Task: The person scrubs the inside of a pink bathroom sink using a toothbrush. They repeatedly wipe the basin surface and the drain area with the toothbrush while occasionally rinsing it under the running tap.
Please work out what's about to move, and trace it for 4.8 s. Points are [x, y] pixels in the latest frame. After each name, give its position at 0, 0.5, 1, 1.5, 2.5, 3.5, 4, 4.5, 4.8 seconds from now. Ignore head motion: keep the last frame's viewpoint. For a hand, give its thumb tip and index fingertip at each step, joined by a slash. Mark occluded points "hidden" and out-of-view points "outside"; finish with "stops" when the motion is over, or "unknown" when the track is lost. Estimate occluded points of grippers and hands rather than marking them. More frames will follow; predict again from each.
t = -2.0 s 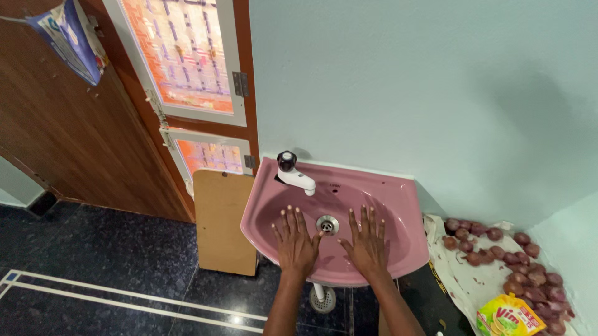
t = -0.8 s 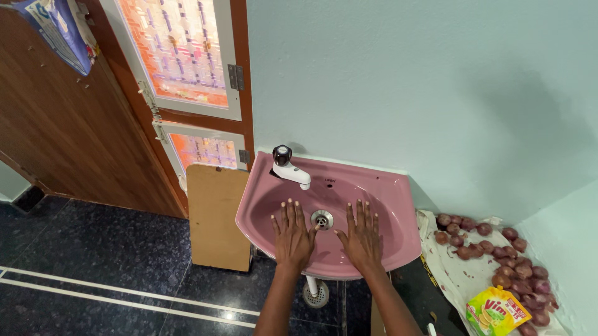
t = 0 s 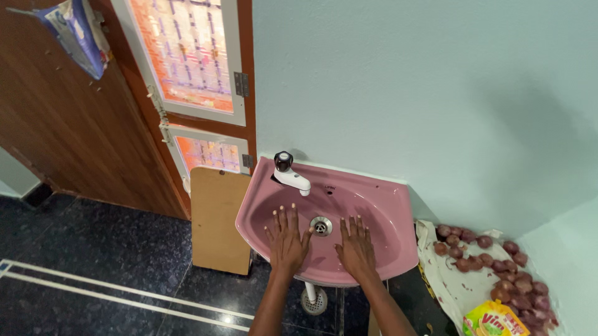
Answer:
left hand: [313, 228]/[292, 204] [302, 223]/[283, 201] [282, 172]/[287, 152] [281, 163]/[285, 155] [282, 173]/[284, 163] [283, 218]/[285, 219] [367, 198]/[371, 189] [367, 242]/[368, 219] [428, 293]/[426, 262]
right hand: [336, 246]/[344, 219] [331, 258]/[337, 254] [312, 205]/[303, 205] [308, 192]/[302, 189] [324, 198]/[324, 197] [267, 199]/[274, 216] [381, 195]/[377, 195] [386, 237]/[386, 213] [417, 330]/[422, 322]

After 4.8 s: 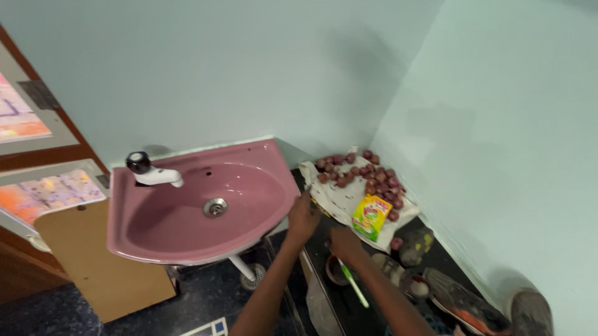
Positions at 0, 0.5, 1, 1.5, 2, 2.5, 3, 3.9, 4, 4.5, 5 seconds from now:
green and white toothbrush: [348, 274] [351, 271] [340, 229] [216, 202] [151, 191] [141, 184] [141, 190] [136, 196] [139, 184] [142, 185] [139, 222]
left hand: [320, 210]/[310, 188] [348, 250]/[346, 243] [323, 217]/[319, 208] [186, 208]/[184, 193] [131, 220]/[116, 197] [133, 204]/[126, 185] [135, 201]/[128, 184] [136, 198]/[120, 183] [133, 196]/[119, 183] [131, 194]/[118, 180] [123, 198]/[125, 188]
right hand: [327, 244]/[329, 236] [358, 282]/[353, 262] [342, 240]/[340, 225] [228, 212]/[222, 200] [159, 200]/[156, 191] [150, 191]/[152, 192] [144, 207]/[147, 196] [142, 204]/[143, 193] [146, 200]/[148, 186] [152, 200]/[154, 192] [153, 236]/[149, 222]

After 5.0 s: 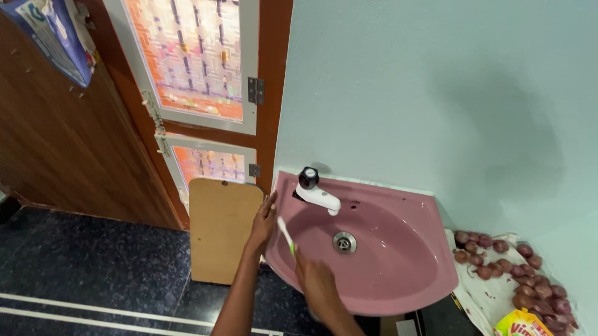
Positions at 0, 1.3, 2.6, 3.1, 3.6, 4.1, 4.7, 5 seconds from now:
green and white toothbrush: [292, 246] [313, 212] [308, 228] [313, 225] [313, 212] [332, 203] [339, 209] [346, 202]
left hand: [274, 206]/[276, 194] [282, 221]/[286, 200] [280, 220]/[285, 206] [281, 220]/[284, 210] [282, 220]/[286, 204] [287, 219]/[290, 199] [310, 193]/[308, 167] [315, 187]/[298, 170]
right hand: [298, 266]/[296, 247] [331, 233]/[321, 215] [306, 242]/[310, 228] [315, 233]/[315, 218] [326, 237]/[320, 218] [333, 216]/[333, 206] [340, 215]/[339, 209] [355, 208]/[350, 203]

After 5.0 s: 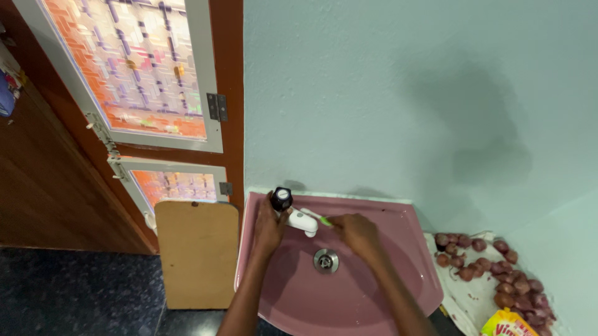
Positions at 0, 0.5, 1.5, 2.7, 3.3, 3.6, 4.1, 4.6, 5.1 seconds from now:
green and white toothbrush: [323, 220] [327, 210] [359, 218] [421, 258] [411, 241] [413, 236] [409, 229] [437, 276] [433, 259]
left hand: [290, 207]/[271, 190] [292, 211]/[277, 203] [298, 209]/[274, 201] [376, 243]/[378, 221] [374, 249]/[379, 223] [373, 255]/[380, 222] [375, 249]/[378, 220] [415, 283]/[414, 257] [436, 312]/[418, 300]
right hand: [333, 226]/[328, 220] [342, 212]/[332, 204] [374, 225]/[363, 214] [427, 272]/[424, 263] [420, 259]/[419, 251] [414, 254]/[416, 246] [418, 240]/[416, 233] [449, 293]/[441, 276] [450, 276]/[440, 263]

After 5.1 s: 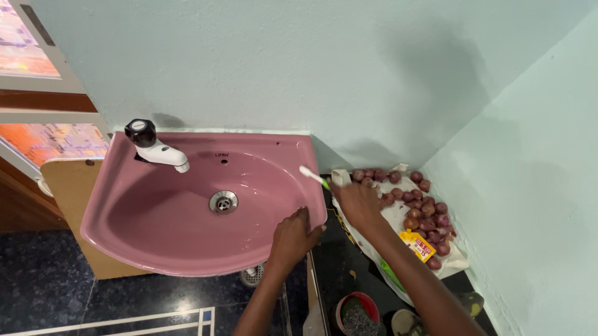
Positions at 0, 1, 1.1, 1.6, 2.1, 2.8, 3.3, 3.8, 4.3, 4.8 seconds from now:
green and white toothbrush: [324, 183] [333, 247] [343, 233] [321, 262] [340, 247] [266, 275] [227, 284] [220, 282] [199, 283] [155, 280]
left hand: [319, 230]/[305, 222] [317, 253]/[296, 215] [307, 260]/[293, 225] [293, 261]/[279, 246] [264, 271]/[257, 253] [214, 278]/[200, 252] [203, 282]/[180, 229] [194, 287]/[168, 225] [117, 238]/[87, 211] [103, 221]/[95, 202]
right hand: [339, 197]/[332, 187] [356, 253]/[343, 233] [366, 252]/[353, 233] [347, 274]/[335, 252] [350, 269]/[346, 251] [285, 292]/[289, 295] [241, 302]/[246, 293] [225, 301]/[230, 294] [201, 300]/[208, 284] [155, 299]/[161, 278]

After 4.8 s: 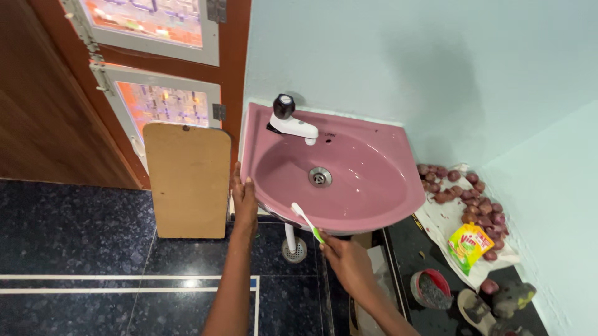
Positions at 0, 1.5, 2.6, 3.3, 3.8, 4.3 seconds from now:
green and white toothbrush: [316, 231] [275, 167] [276, 140] [279, 136] [274, 145] [278, 143]
left hand: [249, 180]/[238, 164] [255, 176]/[242, 160] [260, 167]/[262, 146] [261, 166]/[264, 144] stops
right hand: [322, 246]/[318, 231] [278, 177]/[277, 164] [279, 147]/[279, 145] [281, 148]/[281, 146] [275, 153]/[278, 149] [287, 161]/[283, 144]

